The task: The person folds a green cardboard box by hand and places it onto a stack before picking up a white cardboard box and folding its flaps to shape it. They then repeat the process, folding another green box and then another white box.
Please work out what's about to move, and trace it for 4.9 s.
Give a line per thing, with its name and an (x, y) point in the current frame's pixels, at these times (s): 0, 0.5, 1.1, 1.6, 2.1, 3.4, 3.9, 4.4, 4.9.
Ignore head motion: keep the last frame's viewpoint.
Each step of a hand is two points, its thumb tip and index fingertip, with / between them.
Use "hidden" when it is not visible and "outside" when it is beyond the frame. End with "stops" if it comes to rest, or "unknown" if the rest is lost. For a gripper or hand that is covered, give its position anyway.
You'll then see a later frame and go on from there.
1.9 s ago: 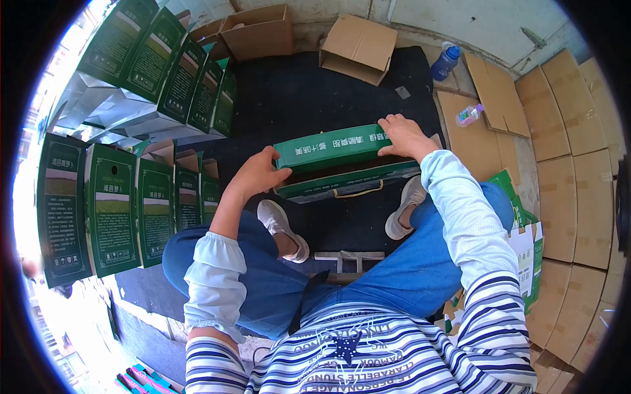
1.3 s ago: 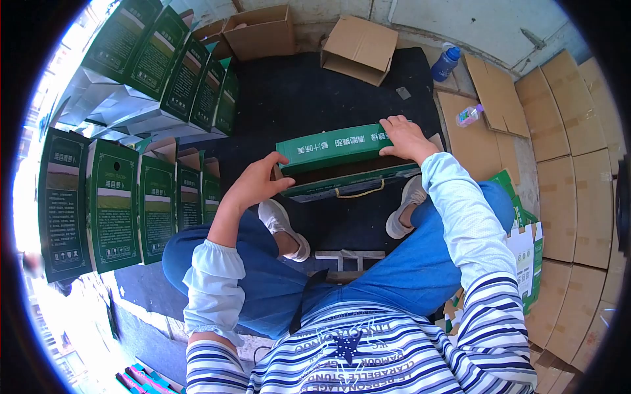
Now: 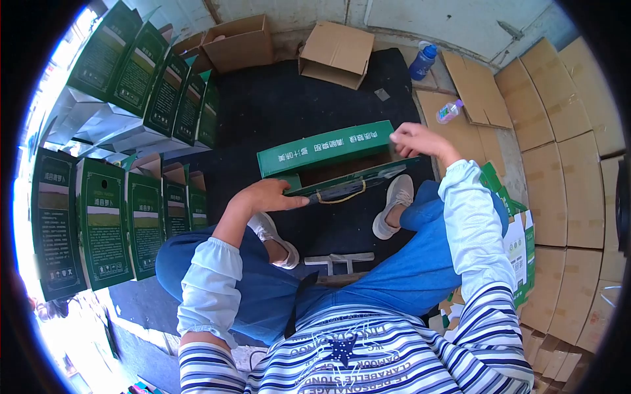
green and white radish gift box: (333, 165) (339, 166) (335, 168) (343, 116) (341, 26) (223, 196) (222, 203) (220, 199) (220, 196)
left hand: (305, 201)/(287, 191) (306, 190)/(284, 180) (278, 218)/(265, 201) (273, 134)/(254, 112) (294, 27)/outside (186, 194)/(176, 197) (191, 210)/(181, 204) (190, 213)/(180, 208) (209, 220)/(194, 212)
right hand: (392, 140)/(398, 147) (386, 136)/(391, 150) (406, 188)/(404, 167) (407, 132)/(406, 122) (428, 103)/(417, 92) (264, 178)/(279, 185) (263, 193)/(276, 187) (255, 189)/(263, 191) (254, 198)/(268, 189)

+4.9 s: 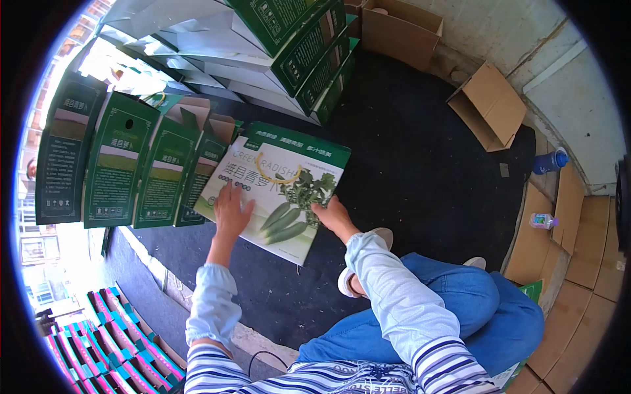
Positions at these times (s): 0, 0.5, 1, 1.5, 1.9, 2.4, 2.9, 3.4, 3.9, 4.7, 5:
green and white radish gift box: (274, 187) (272, 184) (270, 185) (221, 168) stops
green and white radish gift box: (507, 377) (507, 377) (507, 377) (507, 377) (507, 377) (507, 377) outside outside hidden (368, 279) (378, 296)
left hand: (250, 203)/(238, 186) (260, 225)/(252, 229) (315, 239)/(293, 218) (317, 236)/(321, 217) (448, 314)/(475, 285) (423, 292)/(443, 257) (390, 279)/(397, 239) (376, 274)/(377, 231) (472, 353)/(496, 292) (381, 216)/(384, 198) (377, 227)/(392, 205)
right hand: (311, 205)/(331, 201) (309, 216)/(327, 195) (321, 203)/(330, 189) (323, 327)/(326, 305) (477, 391)/(488, 386) (481, 374)/(471, 367) (485, 372)/(480, 364) outside/(497, 393) outside/(561, 382) (383, 369)/(371, 369) (400, 242)/(432, 214)

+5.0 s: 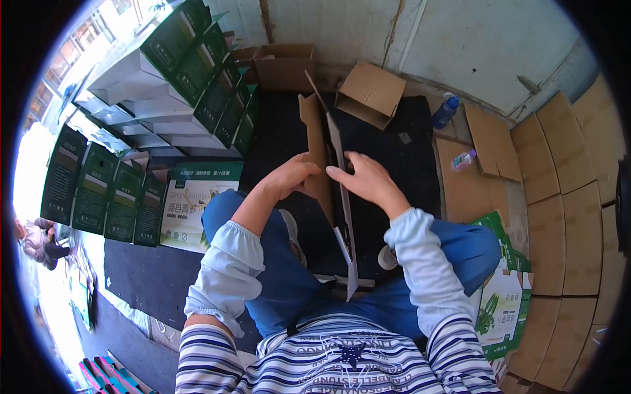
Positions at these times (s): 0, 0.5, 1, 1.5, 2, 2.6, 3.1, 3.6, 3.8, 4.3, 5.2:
green and white radish gift box: (331, 187) (349, 172) (359, 175) (364, 177) (358, 177) (349, 163) (352, 169) (352, 180) (353, 180) (350, 178) (371, 173)
left hand: (320, 169)/(325, 162) (308, 173)/(319, 158) (319, 176)/(326, 164) (321, 188)/(327, 170) (319, 184)/(324, 181) (325, 142)/(325, 135) (288, 174)/(278, 151) (279, 162)/(278, 161) (277, 158)/(275, 160) (277, 157)/(275, 159) (320, 183)/(312, 159)
right hand: (334, 171)/(349, 159) (399, 155)/(398, 153) (402, 153)/(412, 126) (410, 138)/(422, 111) (411, 143)/(419, 115) (398, 154)/(410, 144) (406, 162)/(418, 157) (414, 172)/(429, 167) (415, 175)/(429, 169) (334, 206)/(332, 173) (351, 189)/(356, 166)

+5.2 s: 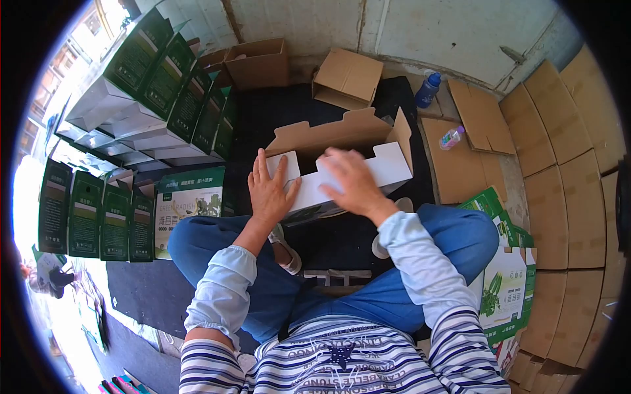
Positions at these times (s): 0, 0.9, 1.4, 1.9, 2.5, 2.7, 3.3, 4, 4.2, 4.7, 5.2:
green and white radish gift box: (337, 165) (332, 170) (328, 168) (329, 166) (332, 173) (329, 172) (316, 192) (329, 171) (330, 174) (333, 175) (332, 178)
left hand: (295, 179)/(284, 156) (308, 190)/(286, 164) (315, 205)/(285, 166) (314, 202)/(285, 164) (308, 199)/(287, 162) (291, 186)/(263, 154) (303, 189)/(281, 181) (324, 161)/(316, 137) (326, 173)/(316, 160) (331, 213)/(321, 187) (332, 216)/(321, 193)
right hand: (326, 182)/(328, 158) (382, 170)/(384, 153) (387, 148)/(387, 145) (377, 141)/(381, 121) (383, 145)/(385, 140) (378, 156)/(391, 150) (355, 206)/(353, 189) (332, 212)/(337, 196) (360, 194)/(351, 160) (363, 196)/(354, 167) (363, 194)/(361, 169)

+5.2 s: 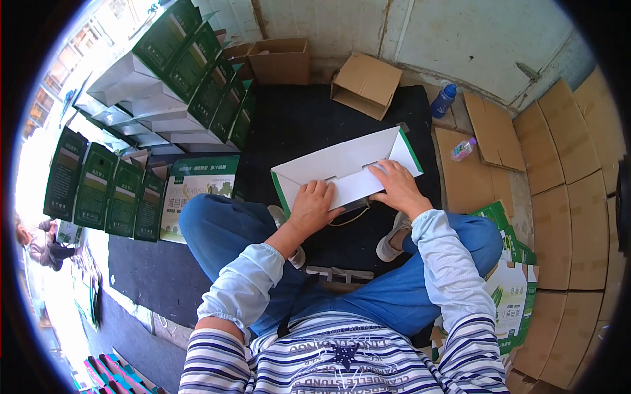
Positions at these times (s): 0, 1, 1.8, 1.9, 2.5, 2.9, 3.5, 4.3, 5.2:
green and white radish gift box: (345, 173) (358, 169) (348, 189) stops
left hand: (341, 210)/(333, 186) (281, 177)/(289, 175) (282, 180)/(287, 175) (281, 181)/(284, 175) (293, 189)/(292, 183) (282, 188)/(286, 173) (295, 180)/(272, 154) (288, 171)/(277, 164) (293, 190)/(290, 173)
right hand: (373, 192)/(374, 167) (443, 148)/(426, 152) (414, 174)/(408, 174) (409, 175)/(405, 174) (403, 187)/(404, 175) (410, 191)/(407, 177) (402, 190)/(413, 157) (404, 171)/(411, 160) (398, 194)/(394, 166)

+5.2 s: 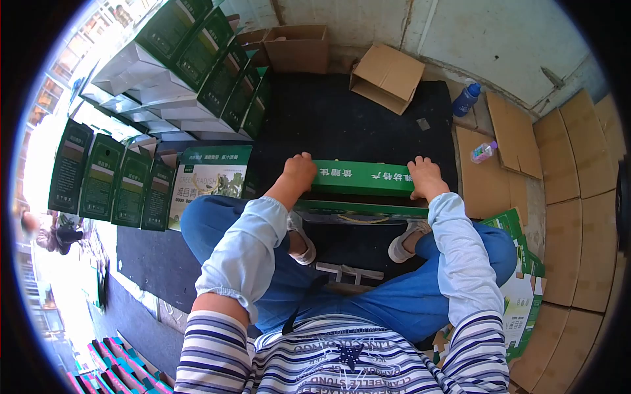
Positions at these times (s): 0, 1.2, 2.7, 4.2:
green and white radish gift box: (362, 189) (357, 192) (365, 192) (162, 144)
left hand: (307, 186)/(305, 168) (315, 203)/(299, 156) (308, 204)/(300, 155) (86, 131)/(78, 137)
right hand: (416, 197)/(414, 168) (415, 197)/(412, 170) (415, 201)/(427, 189) (230, 143)/(236, 146)

